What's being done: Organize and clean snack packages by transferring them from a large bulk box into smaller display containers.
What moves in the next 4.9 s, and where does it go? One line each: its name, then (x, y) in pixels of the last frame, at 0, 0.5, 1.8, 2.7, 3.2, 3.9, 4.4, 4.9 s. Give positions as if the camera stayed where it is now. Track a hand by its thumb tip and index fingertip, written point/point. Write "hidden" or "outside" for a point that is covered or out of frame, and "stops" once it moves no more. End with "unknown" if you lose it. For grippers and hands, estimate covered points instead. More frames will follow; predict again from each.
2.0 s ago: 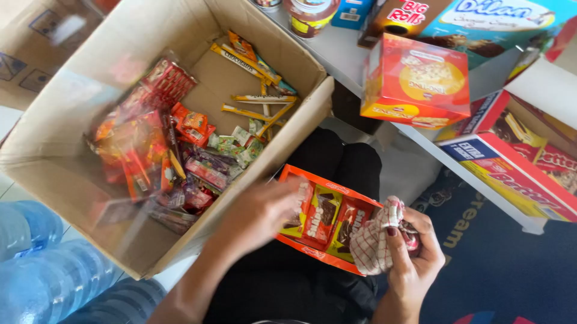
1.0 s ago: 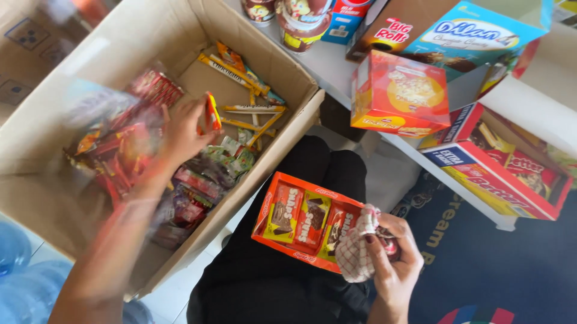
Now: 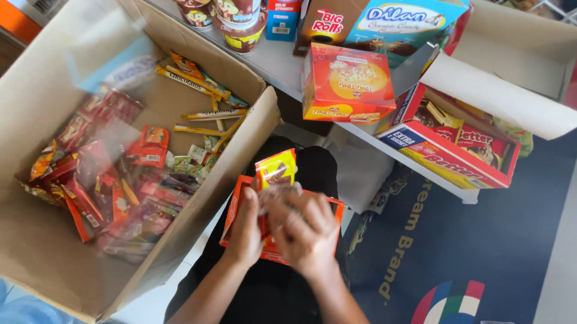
checkered cloth: (279, 198) (266, 211) (288, 207) (307, 185) (325, 238) (338, 237) (330, 239) (314, 236)
orange and yellow Snaps packet: (275, 187) (255, 185) (269, 195) (275, 213) (268, 242) (289, 220) (283, 218) (275, 216)
left hand: (243, 193)/(279, 176) (230, 191)/(257, 158) (257, 200)/(269, 168) (267, 216)/(287, 185) (273, 231)/(266, 193) (301, 255)/(299, 213) (270, 234)/(286, 217) (145, 150)/(156, 143)
right hand: (274, 218)/(271, 202) (265, 225)/(263, 208) (277, 228)/(274, 210) (302, 194)/(306, 173) (326, 235)/(331, 214) (336, 230)/(343, 212) (330, 230)/(335, 212) (317, 228)/(319, 209)

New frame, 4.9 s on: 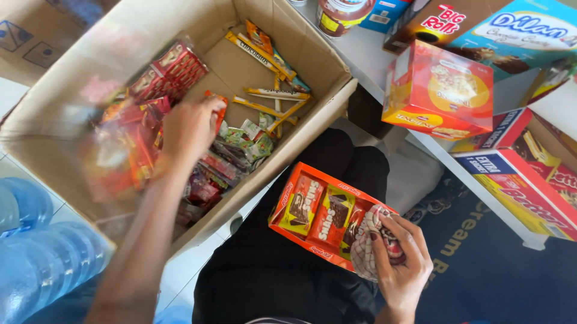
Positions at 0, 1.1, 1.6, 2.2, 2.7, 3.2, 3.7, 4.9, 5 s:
checkered cloth: (374, 243) (352, 219) (331, 219) (361, 206) (350, 241) (347, 211) (384, 208) (426, 226) (433, 235)
orange and yellow Snaps packet: (215, 110) (263, 139) (331, 174) (346, 184) (344, 197) (338, 189) (348, 200) (365, 242) (355, 241)
left hand: (212, 113)/(223, 108) (241, 126)/(263, 117) (307, 167)/(329, 154) (329, 188)/(337, 165) (332, 183)/(335, 159) (318, 196)/(335, 166) (332, 192)/(347, 171) (365, 222)/(373, 205) (363, 220)/(354, 215)
right hand: (377, 235)/(386, 216) (356, 219)/(359, 196) (326, 231)/(328, 218) (346, 224)/(350, 207) (349, 247)/(356, 228) (339, 230)/(347, 215) (381, 210)/(395, 190) (423, 221)/(440, 204) (433, 226)/(449, 210)

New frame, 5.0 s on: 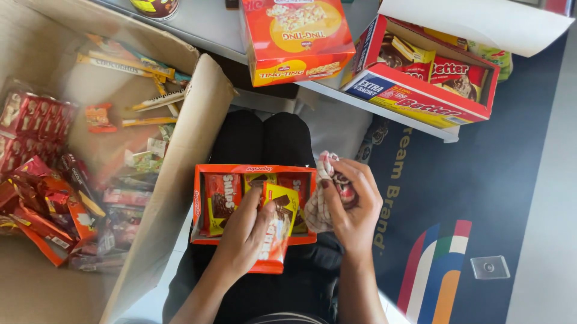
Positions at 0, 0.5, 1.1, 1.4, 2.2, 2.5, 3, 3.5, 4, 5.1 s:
checkered cloth: (328, 193) (340, 206) (314, 210) (308, 216) (260, 206) (251, 208) (235, 210) (236, 216) (237, 217) (248, 216)
orange and yellow Snaps packet: (274, 227) (270, 204) (279, 206) (280, 211) (249, 214) (249, 214) hidden hidden hidden hidden
orange and yellow Snaps packet: hidden hidden hidden hidden hidden hidden hidden hidden (39, 228) (95, 213)
orange Yupi candy box: hidden hidden hidden hidden hidden hidden (127, 185) (121, 173) (105, 146) (125, 111)
left hand: (272, 204)/(268, 201) (259, 230)/(273, 202) (273, 220)/(279, 197) (267, 230)/(272, 211) (54, 232)/(41, 227) (103, 224)/(97, 219) (106, 177)/(106, 186) (99, 202)/(108, 179) (48, 148)/(49, 140) (76, 199)/(79, 201)
right hand: (327, 184)/(332, 163) (339, 193)/(346, 177) (314, 200)/(318, 184) (308, 203)/(312, 189) (254, 194)/(254, 175) (247, 194)/(246, 178) (230, 197)/(226, 177) (232, 205)/(227, 186) (235, 204)/(230, 186) (246, 205)/(241, 186)

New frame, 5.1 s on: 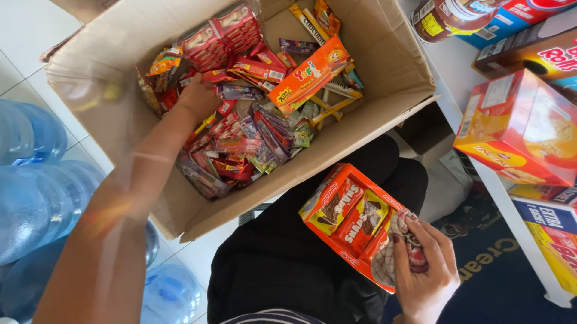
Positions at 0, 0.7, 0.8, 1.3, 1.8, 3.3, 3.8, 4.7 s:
checkered cloth: (398, 249) (385, 250) (361, 241) (381, 232) (385, 242) (392, 280) (379, 246) (441, 210)
orange Snaps display box: (354, 225) (354, 225) (354, 225) (354, 225) (354, 225) (380, 227) (468, 268) (468, 268)
orange and yellow Snaps packet: (206, 124) (270, 148) (319, 175) (386, 196) (385, 197) (397, 216) (372, 202) (367, 218)
left hand: (208, 106)/(208, 108) (247, 143)/(261, 108) (294, 185)/(311, 152) (357, 223)/(351, 228) (352, 207)/(353, 212) (351, 264)/(350, 254) (376, 212)/(378, 166) (381, 215)/(394, 188)
right hand: (400, 237)/(412, 221) (385, 239)/(399, 219) (361, 243)/(373, 220) (379, 244)/(396, 229) (378, 250)/(388, 237) (425, 258)/(418, 236) (353, 259)/(376, 248) (427, 207)/(447, 193)

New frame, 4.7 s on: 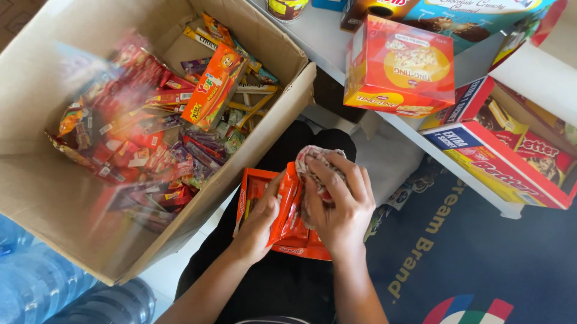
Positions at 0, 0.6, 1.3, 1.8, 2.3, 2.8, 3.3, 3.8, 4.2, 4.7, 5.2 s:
checkered cloth: (317, 176) (292, 182) (281, 197) (287, 241) (284, 205) (271, 215) (301, 201) (309, 212) (308, 220) (307, 223) (309, 204)
orange and yellow Snaps packet: (286, 205) (272, 214) (233, 177) (259, 185) (292, 183) (260, 177) (282, 186) (294, 190) (295, 187) (300, 195) (307, 178)
left hand: (268, 199)/(294, 168) (257, 204)/(287, 161) (205, 182)/(232, 132) (219, 175)/(258, 140) (250, 184)/(293, 166) (233, 173)/(266, 140) (266, 180)/(293, 164) (279, 180)/(309, 171) (279, 180)/(305, 163) (286, 189)/(315, 175) (293, 170)/(315, 156)
right hand: (309, 177)/(311, 158) (283, 197)/(283, 183) (272, 210)/(270, 196) (283, 224)/(292, 202) (271, 226)/(275, 205) (261, 231)/(259, 213) (294, 204)/(298, 185) (303, 216)/(310, 200) (299, 227)/(303, 212) (299, 236)/(297, 225) (301, 221)/(297, 205)

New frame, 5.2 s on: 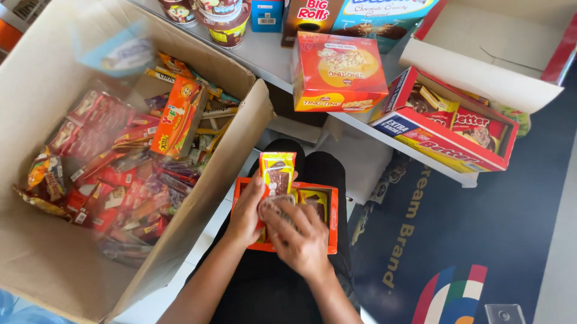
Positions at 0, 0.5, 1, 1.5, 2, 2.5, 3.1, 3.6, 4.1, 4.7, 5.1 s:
checkered cloth: (277, 207) (281, 251) (327, 215) (316, 216) (316, 217) (308, 219) (306, 222) (305, 221) (288, 220) (274, 167) (292, 178)
orange and yellow Snaps packet: (276, 184) (283, 203) (282, 218) (284, 212) (274, 213) stops
orange and yellow Snaps packet: hidden hidden hidden hidden hidden hidden hidden hidden (148, 161) (252, 177) (267, 187)
left hand: (258, 178)/(279, 164) (264, 179)/(267, 161) (282, 205)/(279, 190) (278, 226)/(284, 214) (120, 176)/(125, 162) (97, 194)/(103, 198) (108, 191)/(77, 194) (116, 177)/(96, 187) (126, 173)/(141, 150) (228, 187)/(249, 150) (251, 196)/(273, 165)
right hand: (273, 224)/(265, 209) (293, 214)/(291, 199) (340, 197)/(340, 183) (324, 197)/(325, 184) (335, 202)/(321, 183) (315, 203)/(315, 186) (311, 206)/(312, 188) (309, 206)/(310, 189) (301, 200)/(295, 179) (269, 171)/(268, 152) (290, 172)/(292, 154)

